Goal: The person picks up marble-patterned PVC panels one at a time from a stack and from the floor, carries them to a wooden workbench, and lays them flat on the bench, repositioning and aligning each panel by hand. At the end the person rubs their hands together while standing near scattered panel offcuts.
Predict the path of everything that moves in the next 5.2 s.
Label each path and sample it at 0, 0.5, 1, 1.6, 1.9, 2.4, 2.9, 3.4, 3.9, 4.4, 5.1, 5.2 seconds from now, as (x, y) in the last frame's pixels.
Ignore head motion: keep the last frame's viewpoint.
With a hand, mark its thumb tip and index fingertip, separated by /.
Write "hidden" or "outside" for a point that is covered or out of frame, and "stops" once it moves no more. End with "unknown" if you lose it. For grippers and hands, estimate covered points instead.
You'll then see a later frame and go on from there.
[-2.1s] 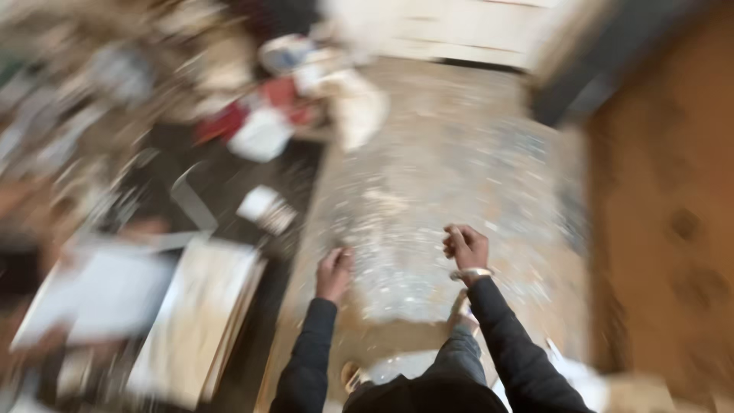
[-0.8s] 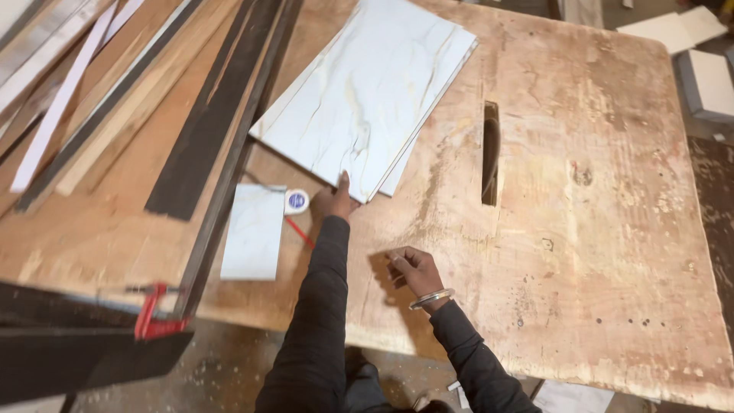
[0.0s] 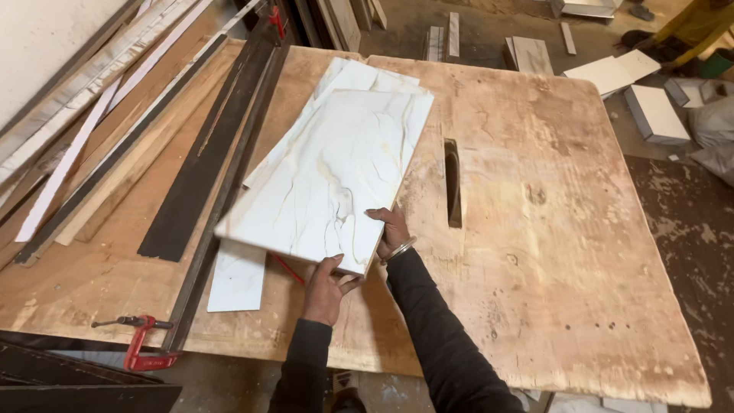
white marble-patterned panel with thin gold veins: (338, 172) (492, 250) (591, 324) (559, 236) (553, 231) (525, 234) (519, 263) (530, 268) (530, 254) (522, 269) (486, 296) (485, 298)
left hand: (338, 259)/(345, 257) outside/(476, 366) outside (611, 336)/(600, 329) (600, 318)/(575, 316) (592, 324)/(557, 351) (607, 346)/(588, 379) (632, 314)/(630, 348) (628, 288)/(635, 314) (623, 318)/(620, 348) (567, 409)/outside (561, 405)/outside
right hand: (371, 209)/(370, 194) (551, 354)/(545, 302) (641, 398)/(623, 364) (608, 285)/(611, 296) (611, 237)/(608, 238) (554, 182)/(549, 151) (551, 200)/(514, 169) (518, 186)/(479, 171) (507, 178)/(467, 166) (513, 186)/(474, 173) (516, 214)/(497, 200) (516, 214)/(497, 199)

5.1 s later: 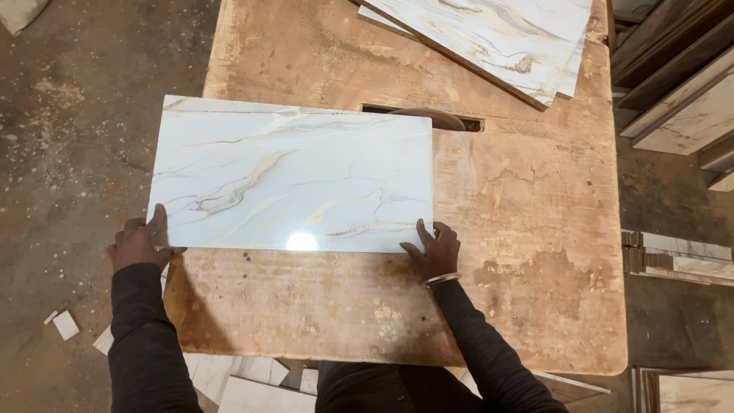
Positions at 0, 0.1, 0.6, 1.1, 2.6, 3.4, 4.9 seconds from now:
white marble-patterned panel with thin gold veins: (296, 178) (294, 176) (314, 216) (381, 250) (317, 237) (283, 168) (406, 250)
left hand: (183, 248)/(165, 199) (188, 245)/(164, 194) (243, 326)/(196, 290) (396, 386)/(351, 381) (233, 372)/(214, 336) (145, 217)/(146, 183) (457, 391)/(410, 369)
right hand: (401, 245)/(419, 221) (402, 245)/(420, 222) (434, 237)/(444, 211) (479, 182)/(472, 168) (450, 227)/(450, 212) (403, 247)/(411, 229) (473, 149)/(474, 144)

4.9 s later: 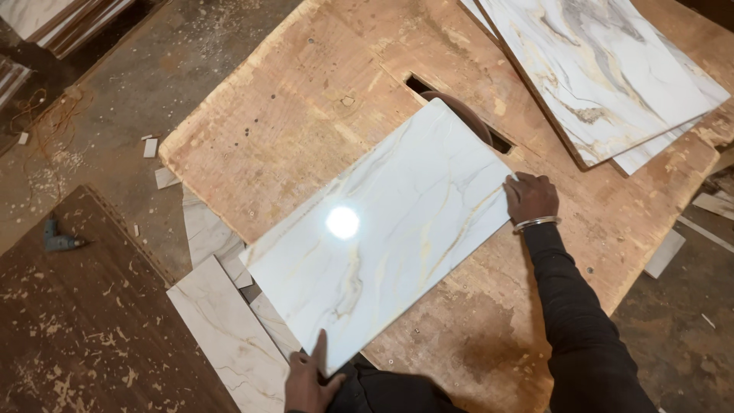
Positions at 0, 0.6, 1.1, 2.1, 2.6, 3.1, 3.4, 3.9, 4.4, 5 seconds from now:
white marble-patterned panel with thin gold veins: (382, 229) (373, 237) (354, 244) (435, 258) (438, 250) (396, 244) (364, 225) (363, 217) (417, 257) (474, 268)
left hand: (343, 380)/(319, 331) (323, 376)/(295, 323) (241, 319)/(238, 280) (331, 203)/(357, 170) (340, 180)/(371, 153) (330, 155)/(366, 134) (336, 116)/(377, 108) (343, 111)/(385, 106) (341, 173)/(378, 148) (362, 217)/(384, 178)
right hand: (504, 182)/(508, 179) (495, 220)/(509, 214) (472, 306)/(488, 302) (434, 400)/outside (423, 395)/(454, 412) (338, 382)/(359, 397) (274, 336)/(283, 351) (262, 321)/(267, 334) (364, 386)/outside (508, 377)/outside

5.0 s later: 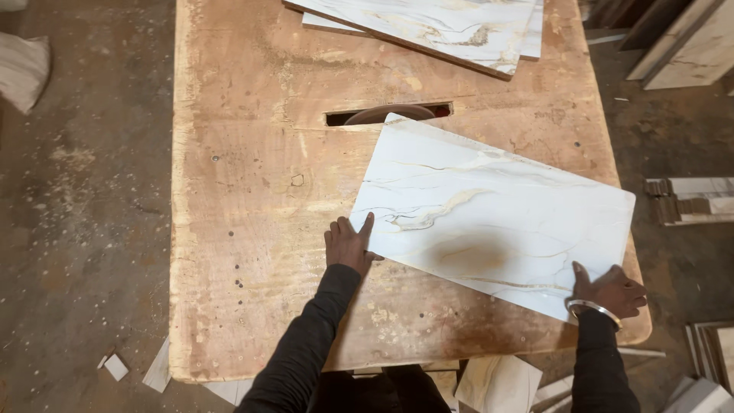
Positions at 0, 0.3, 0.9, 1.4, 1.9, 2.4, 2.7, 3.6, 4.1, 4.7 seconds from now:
white marble-patterned panel with thin gold veins: (491, 216) (489, 201) (495, 185) (465, 218) (416, 255) (369, 256) (374, 261) (352, 276) (371, 258) (361, 250)
left hand: (379, 256)/(368, 212) (386, 260)/(368, 218) (402, 256)/(381, 217) (347, 257)/(342, 214) (298, 227)/(316, 186) (275, 177)/(306, 143) (276, 180)/(305, 150) outside/(296, 396) (389, 404)/(349, 378) (362, 403)/(330, 378)
right hand: (575, 267)/(619, 272) (576, 234)/(619, 228) (586, 205)/(625, 196) (554, 284)/(591, 274) (468, 377)/(504, 377) (367, 392)/(388, 403) (395, 386)/(415, 393) (431, 218)/(448, 182) (415, 172)/(421, 138) (418, 175)/(424, 143)

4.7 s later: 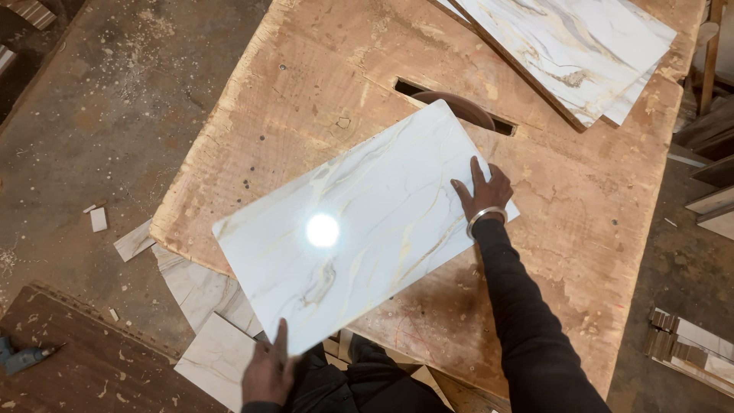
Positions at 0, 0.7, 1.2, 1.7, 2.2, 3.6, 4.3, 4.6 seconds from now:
white marble-patterned panel with thin gold veins: (367, 224) (320, 167) (320, 150) (325, 197) (373, 234) (149, 249) (26, 170) outside
left hand: (296, 358)/(280, 321) (171, 217)/(194, 184) (190, 191)/(195, 151) (245, 304)/(218, 268) (334, 378)/(303, 358) (19, 381)/(52, 393) outside outside
right hand: (452, 183)/(474, 158) (413, 188)/(446, 172) (407, 187)/(440, 172) (426, 181)/(446, 155) (454, 178)/(462, 152) (191, 150)/(215, 135) (50, 61)/(78, 59) outside

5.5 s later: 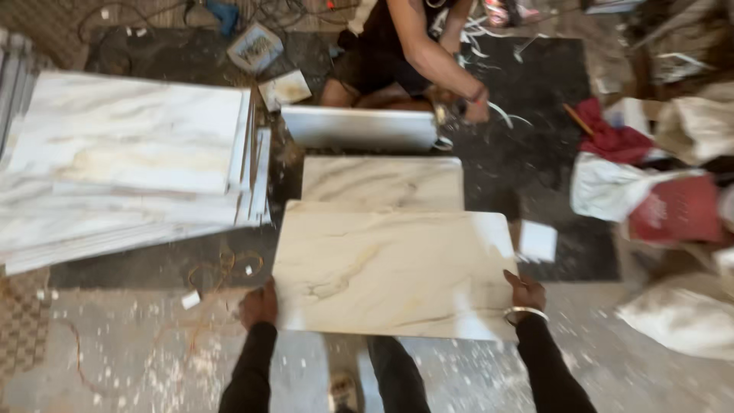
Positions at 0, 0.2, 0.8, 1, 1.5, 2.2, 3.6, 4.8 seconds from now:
white marble-patterned panel with thin gold veins: (396, 268) (392, 238) (380, 201) (380, 201) (380, 201) hidden hidden hidden
left hand: (267, 259)/(261, 273) (277, 234)/(278, 256) (318, 301)/(309, 316) (326, 337)/(327, 345) outside outside unknown
right hand: (503, 264)/(506, 261) (489, 234)/(499, 245) (429, 272)/(444, 260) (390, 308)/(388, 295) outside outside unknown

